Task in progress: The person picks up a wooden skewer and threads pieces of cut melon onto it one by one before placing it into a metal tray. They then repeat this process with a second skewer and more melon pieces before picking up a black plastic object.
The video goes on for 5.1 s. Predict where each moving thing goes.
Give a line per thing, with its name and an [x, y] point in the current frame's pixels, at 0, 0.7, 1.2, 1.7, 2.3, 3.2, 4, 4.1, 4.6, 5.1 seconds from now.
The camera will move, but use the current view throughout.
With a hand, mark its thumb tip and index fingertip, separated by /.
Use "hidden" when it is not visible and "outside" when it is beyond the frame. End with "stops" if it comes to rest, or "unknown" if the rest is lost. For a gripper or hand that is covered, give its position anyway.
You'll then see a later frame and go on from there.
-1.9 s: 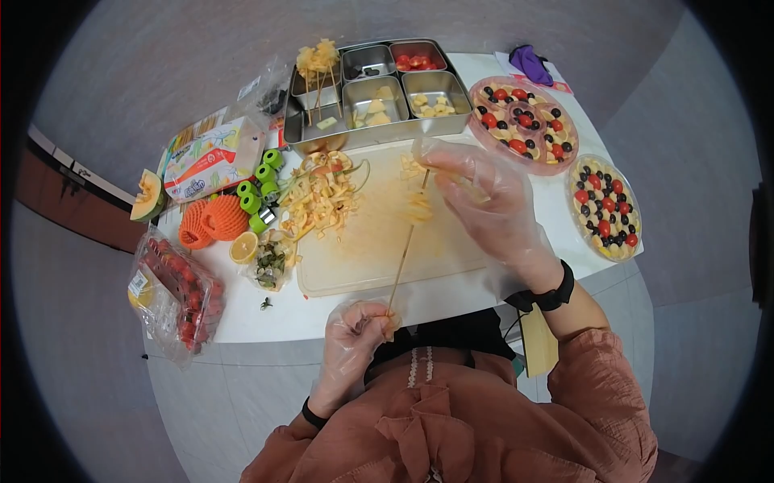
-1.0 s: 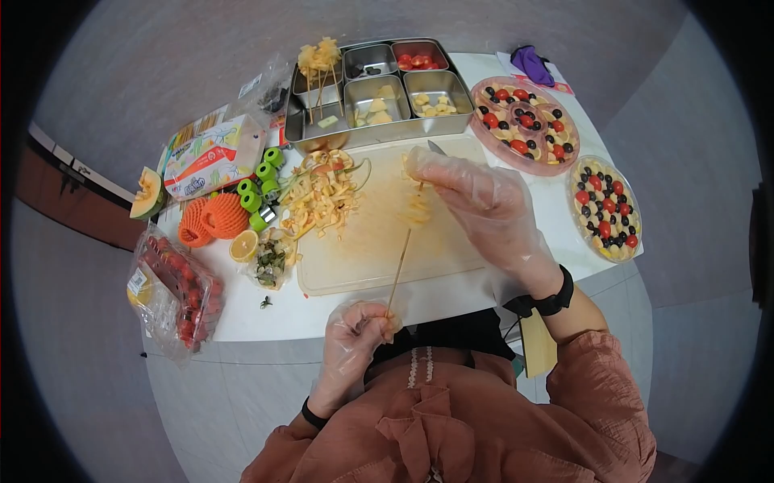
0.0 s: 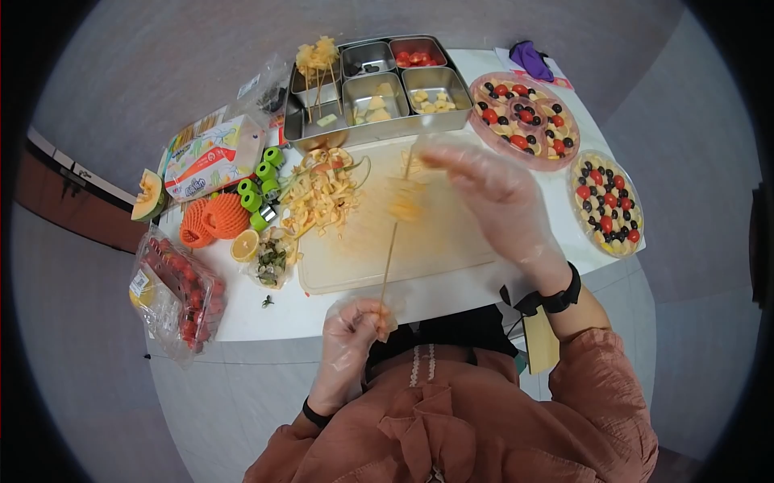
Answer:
wooden skewer with melon pieces: [394, 234] [381, 229] [385, 231] [409, 230] [408, 233] [408, 238] [416, 241] stops
thin melon strip: hidden [418, 173] [419, 171] [431, 144] [431, 151] [436, 165] [441, 171] stops
left hand: [379, 316]/[387, 314] [368, 310]/[376, 307] [369, 310]/[377, 305] [379, 313]/[388, 310] [380, 314]/[389, 310] [380, 315]/[387, 311] [378, 315]/[381, 309] stops
right hand: [449, 184]/[427, 163] [442, 176]/[445, 176] [430, 171]/[422, 165] [447, 157]/[435, 145] [449, 164]/[448, 147] [457, 176]/[455, 164] [476, 201]/[462, 179] [475, 204]/[461, 182] [473, 211]/[465, 191] [457, 189]/[462, 164]

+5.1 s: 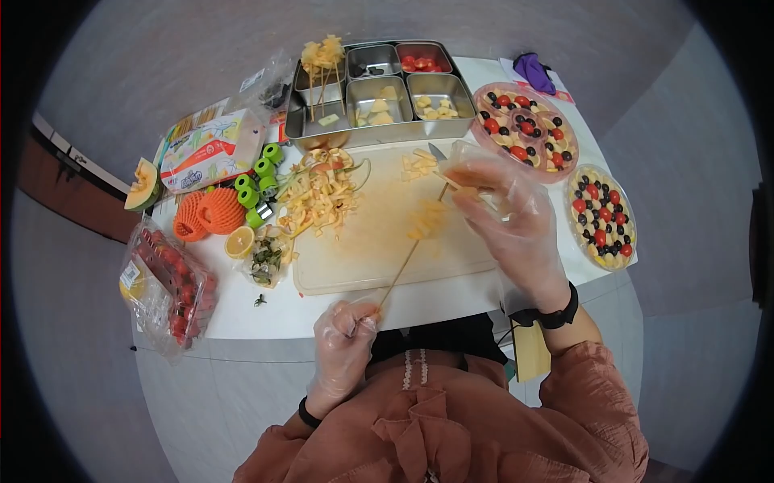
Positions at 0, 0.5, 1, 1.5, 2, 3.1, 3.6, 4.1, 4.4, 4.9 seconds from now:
wooden skewer with melon pieces: [412, 248] [413, 250] [411, 251] [374, 234] [380, 226] [392, 226] [400, 227] [402, 229] [397, 230] [396, 236]
thin melon strip: [449, 181] [445, 185] [440, 198] [384, 185] hidden hidden hidden hidden hidden hidden
right hand: [461, 197]/[469, 173] [472, 201]/[466, 185] [467, 215]/[459, 199] [486, 165]/[478, 151] [449, 155]/[441, 152] [437, 142]/[433, 137] [438, 163]/[431, 157] [445, 161]/[436, 148] [444, 156]/[437, 144] [446, 164]/[443, 152]

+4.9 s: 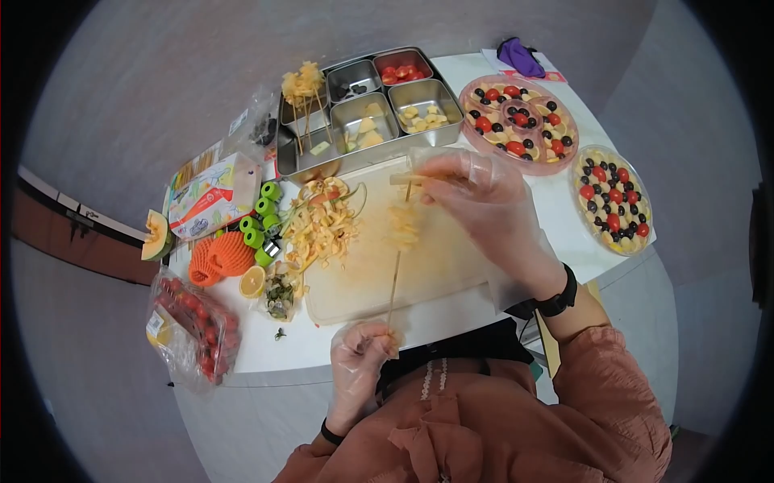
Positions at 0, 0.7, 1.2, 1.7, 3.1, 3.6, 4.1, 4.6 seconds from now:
wooden skewer with melon pieces: [398, 258] [408, 266] [409, 267] [401, 263] [379, 259] [403, 254] stops
thin melon strip: [408, 179] [420, 199] [420, 205] [407, 198] [379, 193] [411, 192] [409, 193] hidden
thin melon strip: hidden hidden hidden hidden [418, 170] [410, 169] [411, 172] [410, 191]
left hand: [385, 338]/[387, 332] [393, 348]/[400, 347] [396, 350]/[401, 352] [390, 348]/[397, 346] [374, 340]/[384, 338] [388, 341]/[394, 339] stops
right hand: [427, 186]/[422, 173] [442, 204]/[434, 190] [444, 209]/[434, 197] [448, 200]/[449, 180] [430, 166]/[427, 164] [420, 179]/[412, 166] [426, 184]/[419, 170] [424, 189]/[412, 181]

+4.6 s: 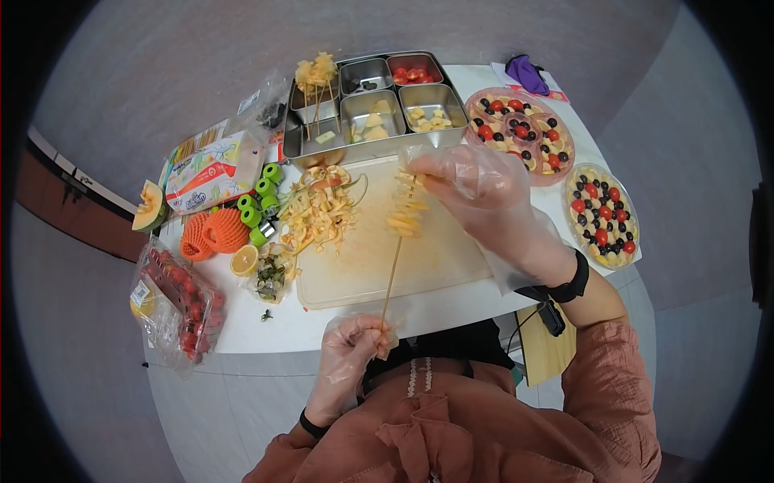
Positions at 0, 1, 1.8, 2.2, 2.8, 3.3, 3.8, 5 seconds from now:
wooden skewer with melon pieces: [399, 245] [373, 246] [367, 243] [376, 243] [397, 244] stops
thin melon strip: hidden hidden [420, 167] [421, 163] [420, 162] [419, 167] [420, 170] [419, 187]
left hand: [378, 331]/[387, 327] [365, 327]/[370, 323] [359, 323]/[363, 320] [364, 325]/[368, 319] [375, 328]/[379, 322] unknown
right hand: [431, 180]/[423, 169] [458, 157]/[447, 147] [438, 170]/[426, 168] [438, 164]/[434, 166] [445, 161]/[435, 147] [442, 168]/[434, 155] [441, 170]/[437, 159] [441, 194]/[434, 183]

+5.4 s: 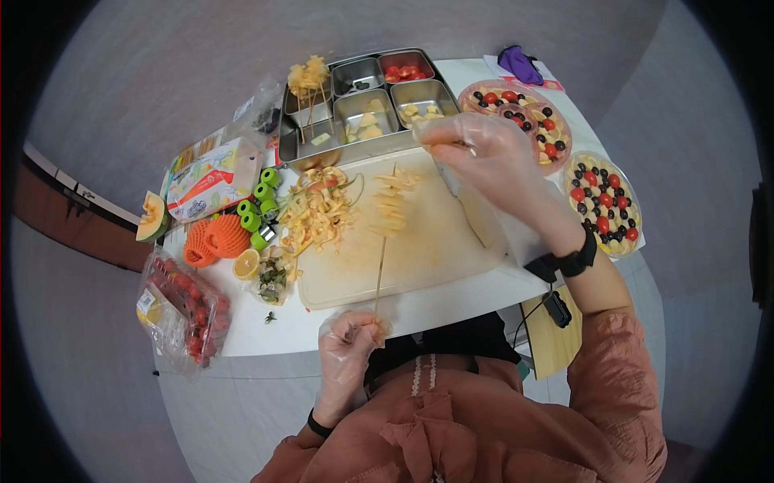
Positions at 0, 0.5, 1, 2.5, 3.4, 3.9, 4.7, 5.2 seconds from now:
wooden skewer with melon pieces: [383, 243] [376, 243] [378, 243] [393, 242] [393, 242] [393, 246] [403, 249] [258, 188]
thin melon strip: hidden [425, 173] [424, 170] [410, 164] [410, 172] [410, 179] [406, 179] hidden
left hand: [375, 328]/[377, 323] [368, 325]/[369, 320] [368, 324]/[370, 318] [376, 329]/[379, 324] [377, 329]/[380, 325] [378, 331]/[381, 327] [380, 334]/[387, 330] [268, 282]/[274, 277]
right hand: [437, 154]/[431, 144] [443, 170]/[433, 168] [445, 170]/[439, 174] [424, 165]/[416, 160] [427, 179]/[421, 170] [427, 181]/[422, 175] [430, 182]/[421, 174] [465, 202]/[456, 197]

